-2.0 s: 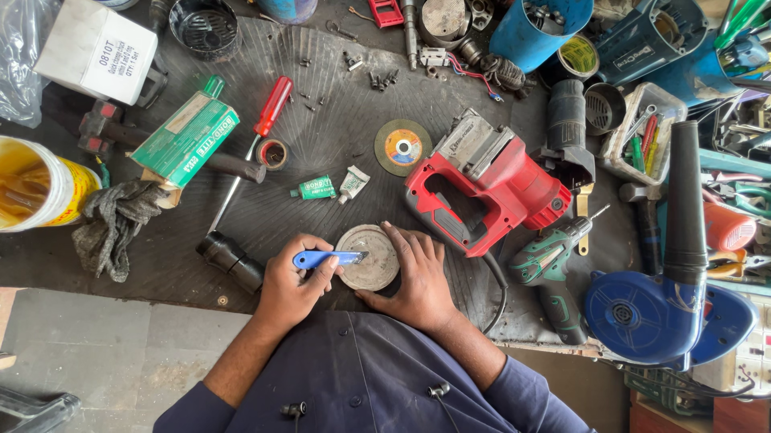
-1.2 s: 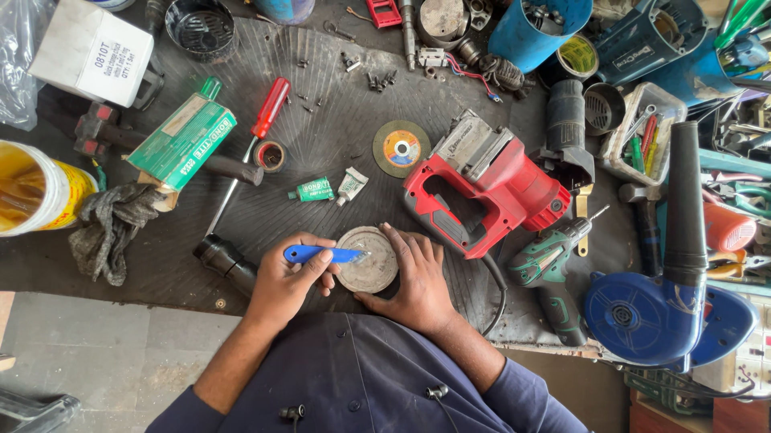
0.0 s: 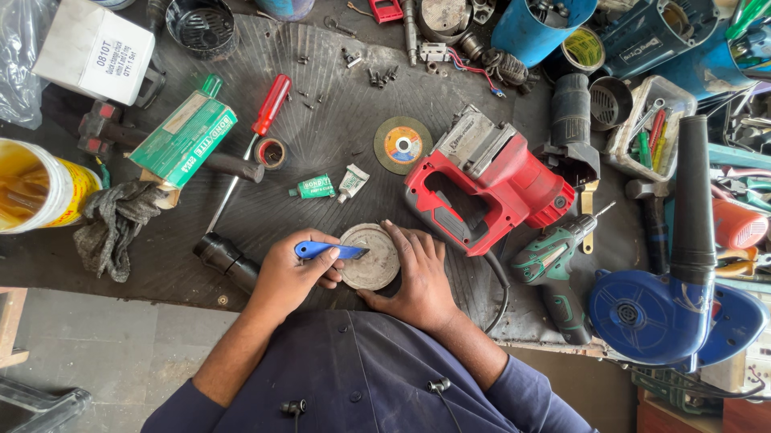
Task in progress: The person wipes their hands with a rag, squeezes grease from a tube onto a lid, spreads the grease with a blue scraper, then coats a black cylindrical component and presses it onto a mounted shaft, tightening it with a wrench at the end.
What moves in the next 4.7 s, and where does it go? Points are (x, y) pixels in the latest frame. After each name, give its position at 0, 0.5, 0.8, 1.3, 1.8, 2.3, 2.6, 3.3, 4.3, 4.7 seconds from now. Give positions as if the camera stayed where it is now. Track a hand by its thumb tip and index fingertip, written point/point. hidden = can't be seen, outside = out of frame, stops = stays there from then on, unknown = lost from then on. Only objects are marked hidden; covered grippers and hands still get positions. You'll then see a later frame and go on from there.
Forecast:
blue plastic scraper: (331, 251) (336, 277) (334, 271) (344, 278) (340, 269) (342, 270) (330, 261) (330, 258) (336, 285) (342, 293)
left hand: (333, 251)/(337, 245) (340, 285)/(345, 263) (338, 278)/(343, 256) (348, 281)/(352, 263) (343, 270)/(345, 255) (347, 268)/(349, 256) (344, 267)/(346, 254) (341, 265)/(344, 253) (346, 295)/(343, 292) (345, 317)/(356, 295)
right hand: (366, 298)/(388, 222) (363, 296)/(386, 220) (363, 294)/(387, 220) (363, 295)/(386, 221) (363, 295)/(386, 219) (362, 295)/(386, 221) (363, 295)/(386, 221) (362, 295)/(386, 221) (378, 293)/(364, 309) (364, 306)/(359, 313)

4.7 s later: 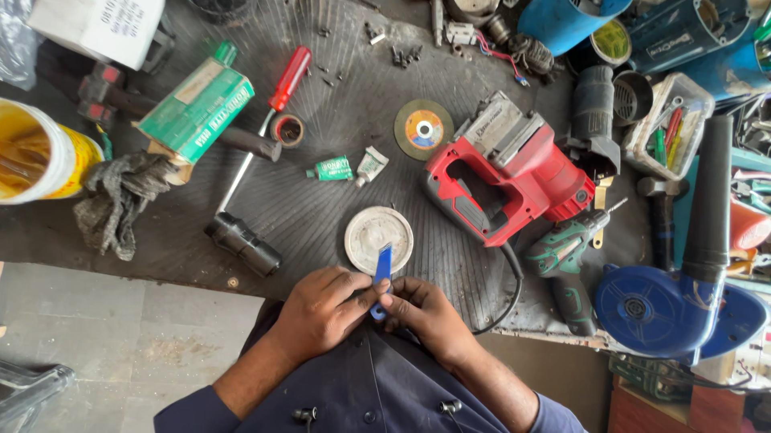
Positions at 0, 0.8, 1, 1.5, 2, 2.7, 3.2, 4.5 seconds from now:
blue plastic scraper: (382, 281) (382, 291) (390, 287) (399, 289) (432, 248) (412, 227) stops
round off-white lid: (378, 241) (378, 241) (378, 241) (378, 241) (378, 241) (378, 241) (376, 242) (366, 254)
left hand: (371, 305)/(385, 283) (348, 281)/(385, 246) (349, 282)/(382, 240) (349, 279)/(387, 248) (359, 283)/(383, 240) (361, 274)/(373, 232) (343, 274)/(370, 236) (344, 317)/(367, 244)
right hand: (385, 294)/(378, 300) (388, 312)/(378, 301) (394, 302)/(383, 304) (408, 308)/(390, 300) (441, 271)/(439, 254) (392, 281)/(426, 239) (374, 284)/(413, 222) (404, 252)/(391, 229)

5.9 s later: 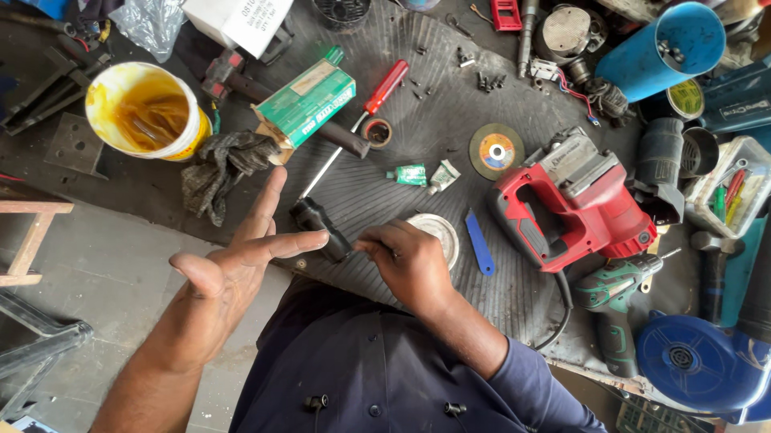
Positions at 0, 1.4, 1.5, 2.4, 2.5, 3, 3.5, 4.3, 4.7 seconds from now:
black cylindrical component: (322, 230) (314, 242) (314, 245) (343, 253) (343, 252) (351, 261) (356, 275) (372, 284) (379, 293)
left hand: (182, 262)/(320, 242) (168, 217)/(274, 202) (181, 213)/(281, 202) (281, 303)/(307, 240) (275, 301)/(299, 240) (279, 270)/(281, 206) (264, 256)/(291, 237) (289, 367)/(338, 259) (291, 329)/(357, 267)
right hand: (362, 245)/(366, 239) (287, 253)/(312, 220) (292, 257)/(315, 224) (316, 266)/(339, 234) (317, 267)/(341, 233) (327, 275)/(353, 240) (331, 294)/(355, 260) (357, 305)/(370, 260) (376, 319)/(387, 271)

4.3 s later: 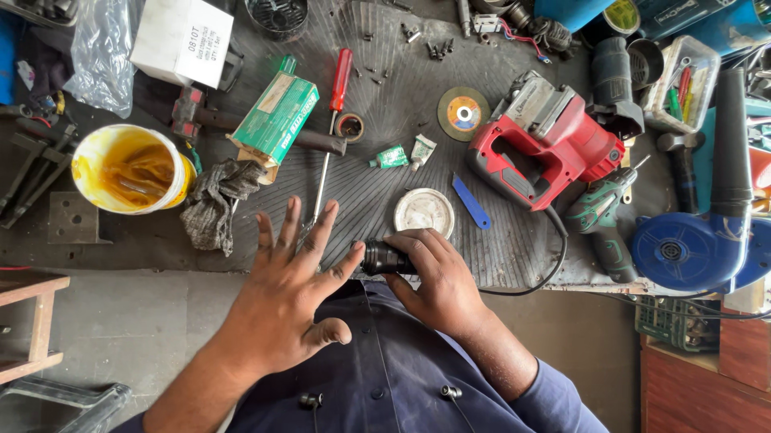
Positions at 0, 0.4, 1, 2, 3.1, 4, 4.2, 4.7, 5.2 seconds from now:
black cylindrical component: (394, 259) (407, 264) (442, 238) (497, 213) (481, 216) (492, 247) (493, 243) (496, 237) (497, 238)
left hand: (355, 341)/(363, 243) (353, 306)/(383, 246) (449, 311)/(439, 228) (438, 263)/(416, 204) (425, 244)/(431, 222) (491, 312)/(493, 228) (483, 320)/(488, 226) (484, 303)/(482, 219) (463, 295)/(477, 231)
right hand: (389, 279)/(390, 237) (409, 285)/(407, 242) (444, 252)/(435, 237) (493, 232)/(488, 212) (472, 232)/(479, 209) (479, 269)/(496, 235) (484, 269)/(489, 235) (490, 259)/(490, 235) (496, 257)/(488, 242)

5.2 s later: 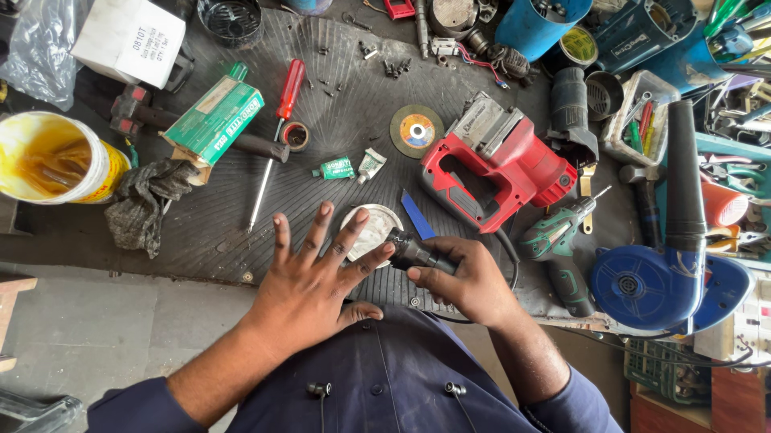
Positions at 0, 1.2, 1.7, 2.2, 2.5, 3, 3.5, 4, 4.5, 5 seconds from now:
black cylindrical component: (419, 255) (418, 242) (426, 235) (420, 278) (398, 289) (401, 285) (403, 290) (395, 275) (391, 274) (382, 268)
left hand: (379, 315)/(391, 245) (361, 266)/(367, 221) (362, 264)/(391, 243) (351, 286)/(365, 248) (323, 291)/(380, 265) (318, 312)/(378, 269) (362, 348)/(383, 266) (310, 323)/(367, 251) (363, 357)/(364, 261) (368, 329)/(360, 249)
right hand: (413, 275)/(412, 260) (408, 255)/(419, 237) (421, 250)/(423, 236) (420, 295)/(426, 256) (407, 304)/(404, 274) (404, 309)/(404, 268) (410, 281)/(400, 297) (391, 297)/(397, 255) (406, 281)/(397, 257) (389, 289)/(384, 248)

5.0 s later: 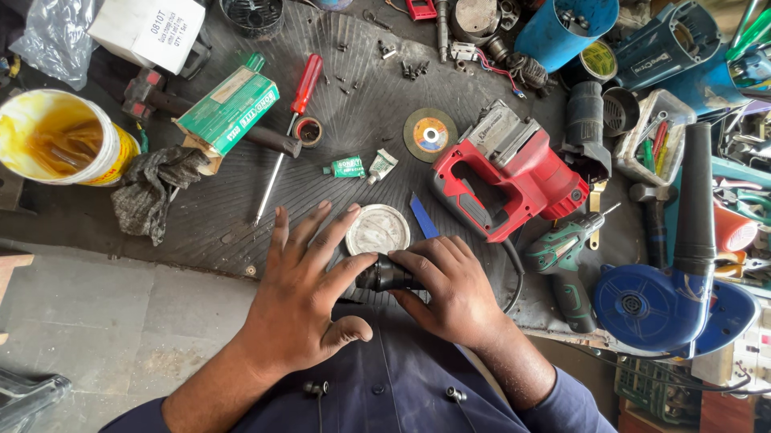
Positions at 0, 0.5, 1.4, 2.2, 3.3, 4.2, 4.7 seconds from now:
black cylindrical component: (390, 273) (398, 263) (413, 277) (421, 277) (408, 296) (413, 292) (439, 272)
left hand: (375, 336)/(369, 253) (373, 340)/(373, 249) (384, 330)/(391, 251) (336, 292)/(368, 244) (369, 368)/(392, 287) (370, 353)/(405, 294) (361, 290)/(355, 230)
right hand: (395, 295)/(394, 253) (388, 286)/(399, 243) (434, 256)/(395, 290) (444, 279)/(406, 279) (419, 313)/(414, 277) (407, 310)/(420, 272) (426, 288)/(448, 257)

